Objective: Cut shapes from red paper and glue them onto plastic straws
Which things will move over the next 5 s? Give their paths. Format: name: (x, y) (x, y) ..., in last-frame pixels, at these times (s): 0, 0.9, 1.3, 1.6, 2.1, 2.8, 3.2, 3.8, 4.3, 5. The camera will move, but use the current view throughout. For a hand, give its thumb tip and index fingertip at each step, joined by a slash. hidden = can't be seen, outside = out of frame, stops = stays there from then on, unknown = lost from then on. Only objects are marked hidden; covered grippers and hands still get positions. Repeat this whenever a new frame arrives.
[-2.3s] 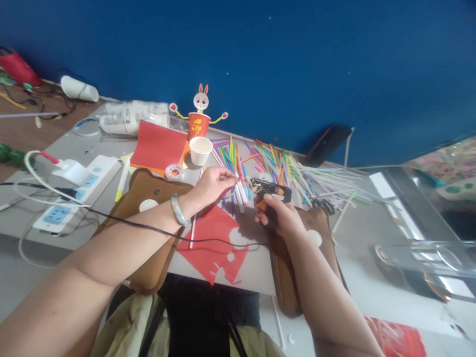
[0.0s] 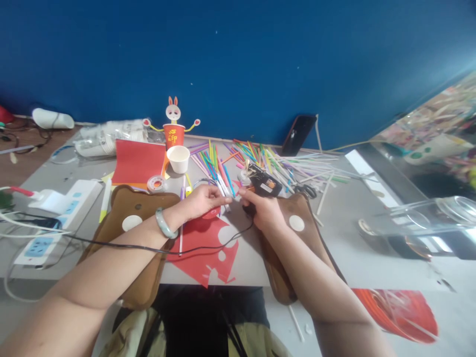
black hot glue gun: (263, 183) (265, 183) (266, 184) (258, 186) (256, 186) (251, 188) (251, 188) (250, 188) (257, 186) (263, 182)
red paper circle: hidden (218, 203) (228, 210) (228, 212) (231, 213) (230, 213) (230, 214) (229, 214) (227, 211) (215, 189)
tiny red paper piece: (237, 194) (237, 194) (239, 192) (234, 196) (233, 198) (229, 204) hidden hidden hidden hidden
left hand: (234, 200)/(216, 205) (220, 192)/(216, 198) (230, 203)/(225, 203) (230, 208)/(230, 199) (231, 209)/(231, 202) (228, 210)/(227, 207) (227, 210)/(226, 208) (228, 207)/(226, 208) (228, 202)/(224, 203) (211, 181)/(209, 184)
right hand: (239, 189)/(246, 193) (241, 189)/(245, 192) (241, 189)/(246, 193) (235, 192)/(241, 194) (234, 192)/(238, 195) (230, 197)/(234, 195) (230, 196)/(233, 193) (229, 197)/(234, 196) (234, 191)/(240, 195) (242, 187)/(244, 191)

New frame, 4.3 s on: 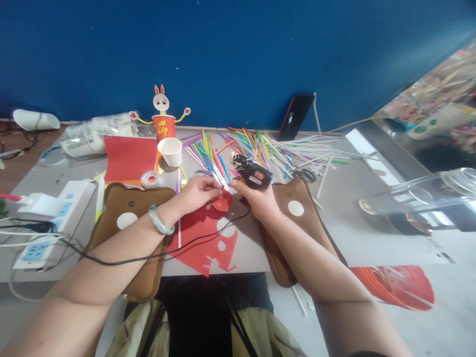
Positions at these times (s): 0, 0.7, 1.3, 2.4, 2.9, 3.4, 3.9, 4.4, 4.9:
black hot glue gun: (253, 174) (259, 168) (262, 168) (259, 169) (272, 167) (294, 159) (290, 161) stops
red paper circle: (222, 201) (209, 178) (200, 163) (208, 186) (210, 186) (211, 165) stops
left hand: (224, 192)/(220, 194) (205, 172)/(203, 175) (195, 160)/(192, 163) (203, 184)/(202, 177) (212, 191)/(206, 194) (231, 283)/(233, 268) (232, 274)/(227, 276) (235, 263)/(226, 262) (212, 271)/(204, 273)
right hand: (229, 180)/(236, 184) (237, 175)/(240, 180) (241, 173)/(244, 180) (239, 175)/(244, 180) (250, 166)/(252, 175) (270, 151)/(268, 163) (265, 153)/(265, 164) stops

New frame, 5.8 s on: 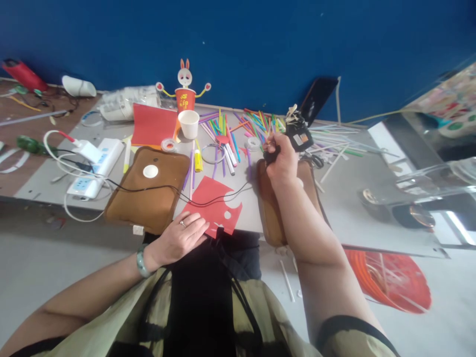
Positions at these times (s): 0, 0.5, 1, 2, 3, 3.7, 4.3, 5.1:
black hot glue gun: (297, 135) (298, 134) (297, 134) (305, 134) (308, 135) (307, 135) (284, 137) (272, 138)
red paper sheet with cut-out holes: (212, 205) (202, 196) (189, 130) (219, 141) (273, 119) stops
left hand: (202, 233)/(209, 226) (176, 188)/(173, 187) (160, 128)/(157, 131) (207, 137)/(212, 140) (222, 141)/(225, 143) (216, 149)/(216, 152) (246, 148)/(241, 144) (245, 157)/(241, 143)
right hand: (276, 126)/(279, 139) (277, 127)/(280, 140) (277, 126)/(280, 141) (283, 127)/(285, 140) (286, 130)/(283, 141) (284, 131)/(280, 142) (261, 139)/(261, 145) (249, 145)/(257, 153)

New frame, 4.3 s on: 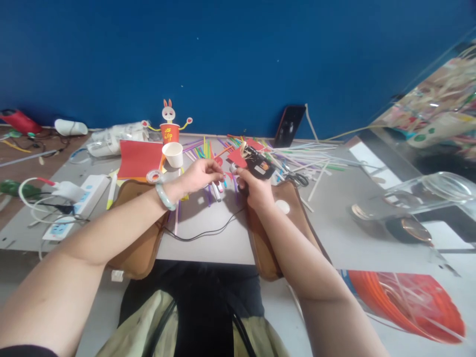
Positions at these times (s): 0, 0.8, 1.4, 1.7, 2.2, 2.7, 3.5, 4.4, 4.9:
black hot glue gun: (259, 166) (249, 167) (248, 168) (248, 168) (247, 168) (246, 169) (247, 167) (247, 167) (236, 172)
tiny red paper piece: (226, 176) (227, 174) (225, 174) (227, 182) (227, 182) (226, 183) (226, 181) (212, 167) (213, 164)
left hand: (225, 177)/(221, 173) (226, 185)/(222, 171) (224, 187)/(223, 176) (228, 185)/(226, 186) (228, 185)/(225, 190) (225, 184)/(224, 189) (227, 183)/(224, 187) (214, 166)/(211, 170) (213, 163)/(211, 167)
right hand: (238, 169)/(239, 174) (228, 174)/(237, 181) (227, 174)/(236, 181) (227, 175)/(236, 178) (227, 175)/(236, 181) (226, 175)/(234, 181) (228, 173)/(236, 181) (231, 168)/(231, 177) (223, 176)/(224, 190)

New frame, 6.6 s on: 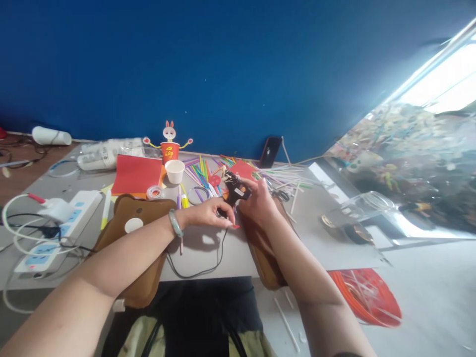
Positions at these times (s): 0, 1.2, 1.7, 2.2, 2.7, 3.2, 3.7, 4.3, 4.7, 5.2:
black hot glue gun: (237, 189) (238, 199) (236, 196) stops
right hand: (256, 177)/(237, 182) (234, 180)/(237, 179) (247, 192)/(249, 198) unknown

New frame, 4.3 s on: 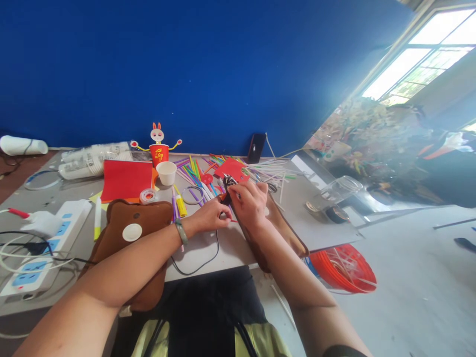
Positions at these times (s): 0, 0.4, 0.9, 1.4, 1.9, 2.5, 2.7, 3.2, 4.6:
black hot glue gun: (229, 188) (232, 189) (230, 189) (225, 191) (227, 189) (241, 218) (243, 224) (246, 228) (232, 191)
right hand: (231, 188)/(230, 189) (245, 188)/(242, 190) (371, 224)/(376, 231) (429, 276)/(421, 272) (400, 245)/(419, 236) (370, 235)/(375, 238) (316, 243)/(318, 227) (257, 244)/(250, 237) (324, 216)/(325, 227)

